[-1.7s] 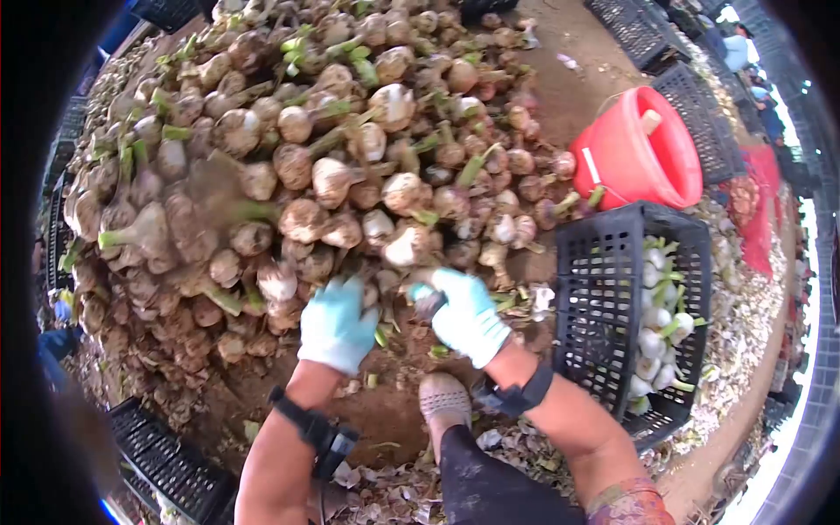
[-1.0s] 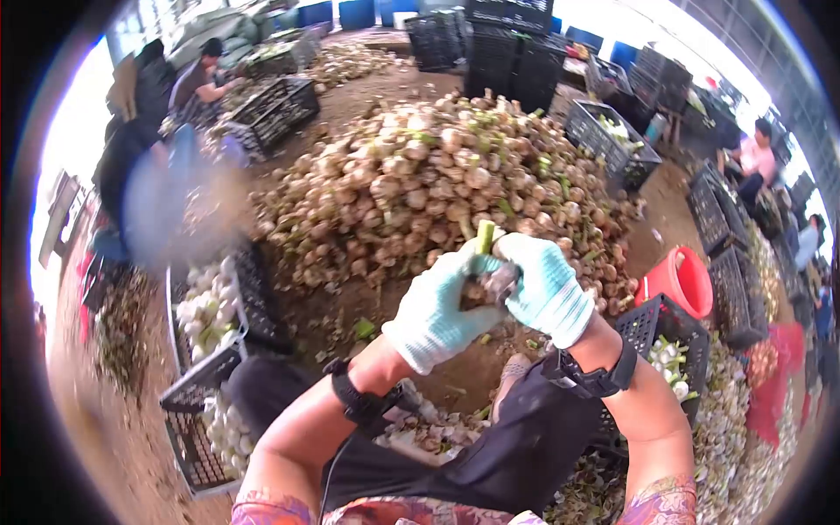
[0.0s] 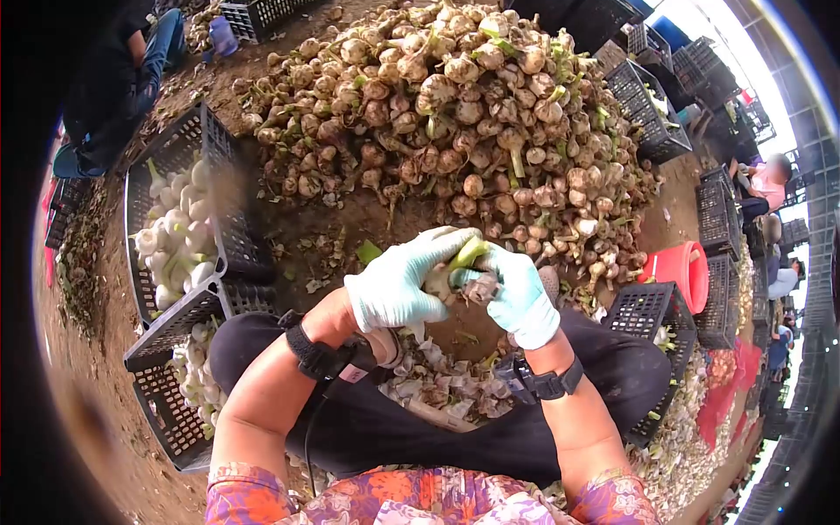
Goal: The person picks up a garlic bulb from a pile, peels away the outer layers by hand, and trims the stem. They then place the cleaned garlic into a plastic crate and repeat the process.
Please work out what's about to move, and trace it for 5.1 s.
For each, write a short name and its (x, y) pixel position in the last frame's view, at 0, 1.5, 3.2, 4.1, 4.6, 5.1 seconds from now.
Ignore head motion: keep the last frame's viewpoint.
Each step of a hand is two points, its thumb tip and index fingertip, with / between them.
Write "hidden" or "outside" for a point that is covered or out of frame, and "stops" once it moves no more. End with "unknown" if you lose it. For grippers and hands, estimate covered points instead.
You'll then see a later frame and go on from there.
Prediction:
garlic bulb with green stem: (445, 277) (474, 312) (630, 312) hidden hidden hidden
small garlic bulb with pale stem: hidden hidden hidden (518, 314) (485, 350) (476, 337)
left hand: (445, 308)/(472, 236) (467, 325)/(480, 281) (525, 265)/(520, 250) (531, 340)/(541, 287) (494, 383)/(493, 328) (484, 341)/(470, 302)
right hand: (479, 267)/(471, 262) (521, 275)/(518, 256) (633, 329)/(627, 308) (525, 307)/(523, 301) (510, 353)/(508, 335) (508, 343)/(507, 331)

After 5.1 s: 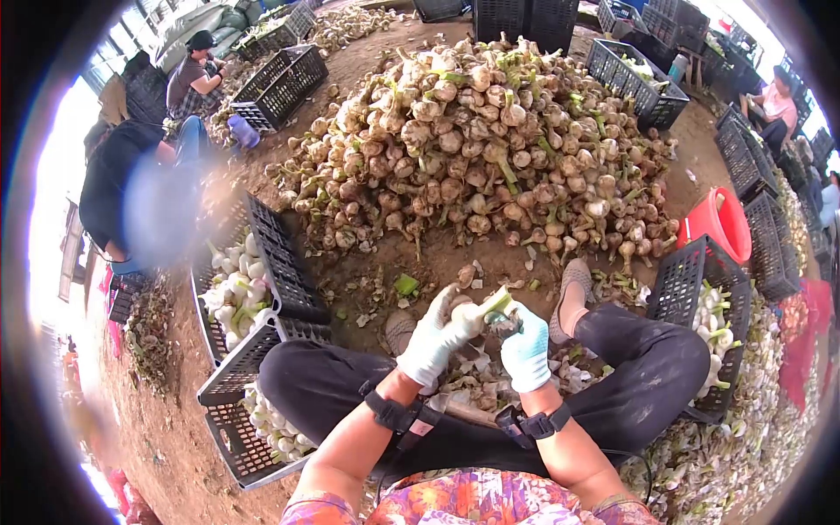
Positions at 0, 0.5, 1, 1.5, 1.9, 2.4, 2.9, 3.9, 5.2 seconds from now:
small garlic bulb with pale stem: (469, 316) (451, 313) (444, 339) (436, 347) (342, 371) (181, 384) hidden hidden hidden
left hand: (471, 316)/(461, 289) (453, 304)/(457, 291) (446, 320)/(457, 305) (432, 343)/(436, 328) (298, 344)/(329, 345) (168, 407)/(179, 349) (381, 140)/(366, 127) (433, 233)/(441, 221) (466, 346)/(466, 291)
right hand: (499, 317)/(497, 307) (496, 332)/(490, 317) (473, 335)/(465, 321) (466, 344)/(464, 337) (421, 377)/(410, 349) (436, 348)/(417, 327) (499, 76)/(496, 71) (489, 224)/(484, 213) (489, 314)/(483, 300)

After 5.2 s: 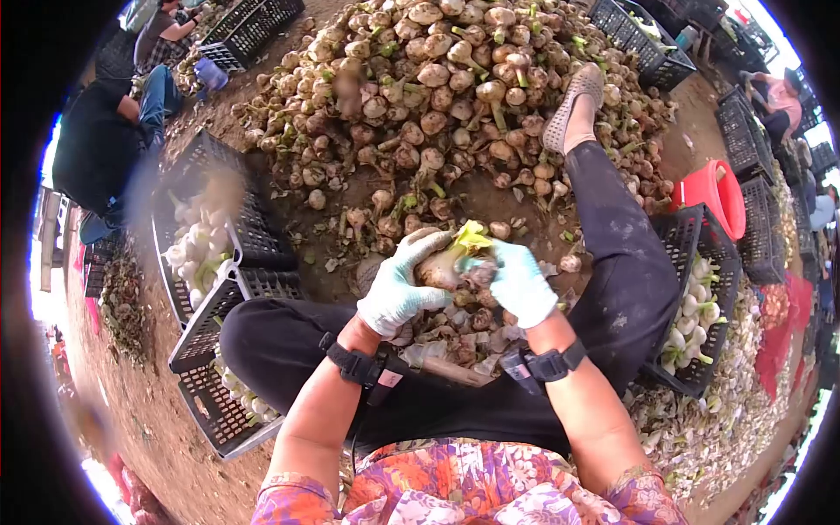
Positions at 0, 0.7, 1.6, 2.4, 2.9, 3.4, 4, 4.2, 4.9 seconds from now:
large garlic bulb with green stem: (441, 268) (428, 257) (375, 255) (402, 248) (181, 201) hidden hidden hidden hidden
left hand: (447, 302)/(448, 236) (403, 226)/(425, 233) (327, 223)/(362, 222) (375, 231)/(387, 231) (215, 200)/(242, 179) (375, 205)/(375, 201) (447, 295)/(446, 253) (445, 309)/(448, 261) (442, 274)/(437, 237)
right hand: (474, 264)/(467, 247) (478, 285)/(470, 268) (436, 311)/(440, 258) (428, 273)/(428, 253) (467, 243)/(465, 240) (412, 232)/(423, 224) (456, 270)/(460, 274) (477, 288)/(470, 280) (480, 267)/(472, 253)

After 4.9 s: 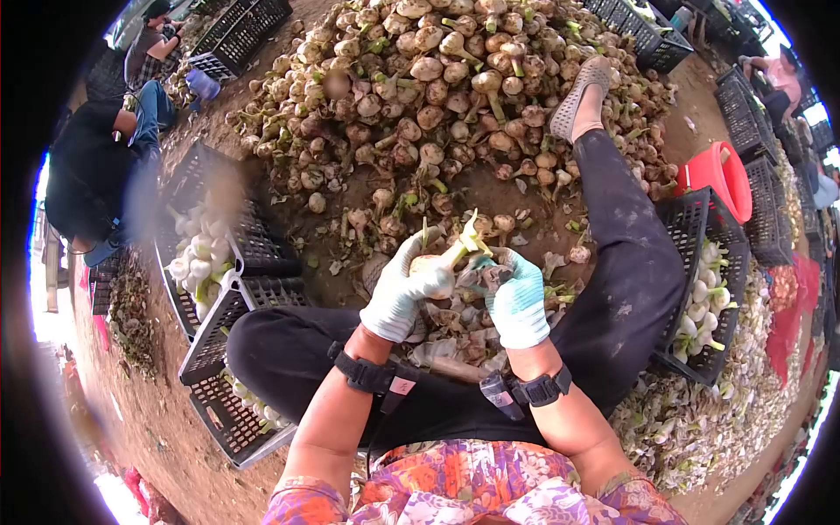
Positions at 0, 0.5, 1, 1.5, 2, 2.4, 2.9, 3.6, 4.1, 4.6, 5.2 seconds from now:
garlic bulb with long stem: (432, 273) (442, 292) (447, 300) (438, 268) (443, 284) (441, 293) (438, 285) (387, 267) (392, 259) (407, 269) (447, 307)
left hand: (445, 276)/(439, 236) (464, 318)/(453, 242) (447, 290)/(456, 244) (410, 247)/(446, 255) (442, 302)/(445, 254) (439, 306)/(447, 232) (443, 273)/(453, 257) (351, 225)/(385, 239) (365, 228)/(384, 234) (389, 233)/(406, 237) (457, 280)/(460, 271)
right hand: (485, 265)/(475, 251) (482, 294)/(480, 274) (496, 288)/(502, 292) (485, 287)/(493, 292) (482, 286)/(481, 280) (474, 291)/(455, 274) (459, 294)/(461, 279) (457, 322)/(454, 299) (419, 358)/(415, 344) (442, 325)/(422, 308) (503, 238)/(495, 230)

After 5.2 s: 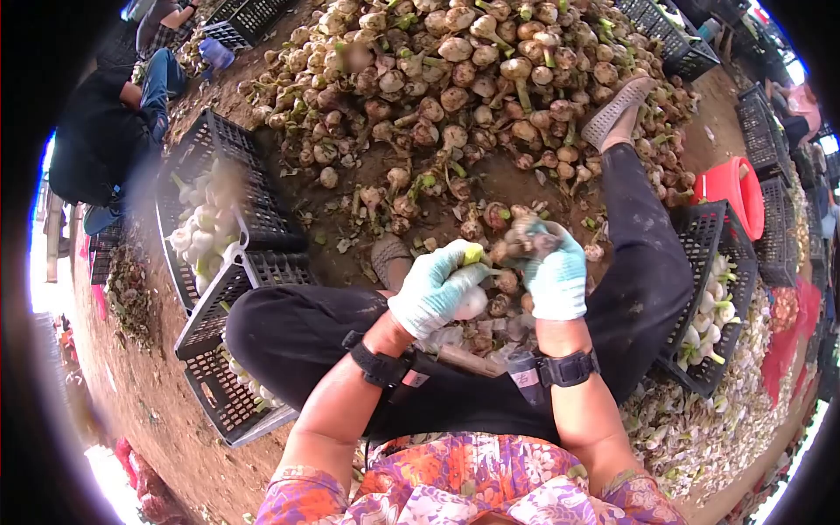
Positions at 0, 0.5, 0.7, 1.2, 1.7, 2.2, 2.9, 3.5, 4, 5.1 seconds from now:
garlic bulb with long stem: (467, 298) (740, 245) (749, 223) hidden hidden hidden hidden hidden hidden hidden
garlic bulb with thick green stem: hidden hidden hidden (508, 251) (482, 288) (466, 273) (468, 257) (448, 259) (439, 273) (424, 293)
left hand: (479, 270)/(482, 261) (432, 202)/(408, 195) (417, 218)/(406, 189) (509, 277)/(513, 219) (490, 318)/(495, 250) (444, 247)/(467, 233) (448, 263)/(452, 231) (445, 256)/(458, 226) (428, 293)/(451, 215) (394, 227)/(432, 262)
right hand: (530, 231)/(521, 222) (747, 265)/(732, 231) (728, 248)/(723, 228) (524, 250)/(523, 235) (498, 290)/(499, 280) (518, 268)/(502, 249) (543, 258)/(533, 237) (513, 276)/(502, 262) (504, 277)/(496, 230) (466, 289)/(458, 278)

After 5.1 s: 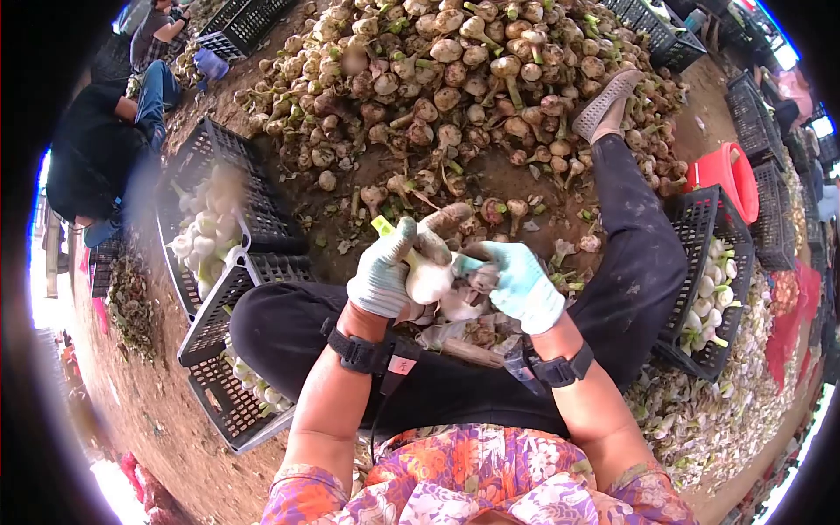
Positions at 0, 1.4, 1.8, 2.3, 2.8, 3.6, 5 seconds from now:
purple-tinged garlic bulb: hidden hidden (458, 226) (469, 257) (452, 263) (444, 240) (444, 267)
left hand: (395, 215)/(432, 248) (385, 206)/(380, 184) (465, 195)/(454, 222) (488, 283)/(481, 225) (467, 284)/(469, 226) (422, 202)/(463, 231) (438, 253)/(444, 232)
right hand: (467, 275)/(459, 265) (488, 246)/(476, 234) (488, 233)/(492, 222) (502, 255)/(502, 252) (490, 263)/(486, 261) (501, 257)/(496, 251) (496, 264)/(497, 263)

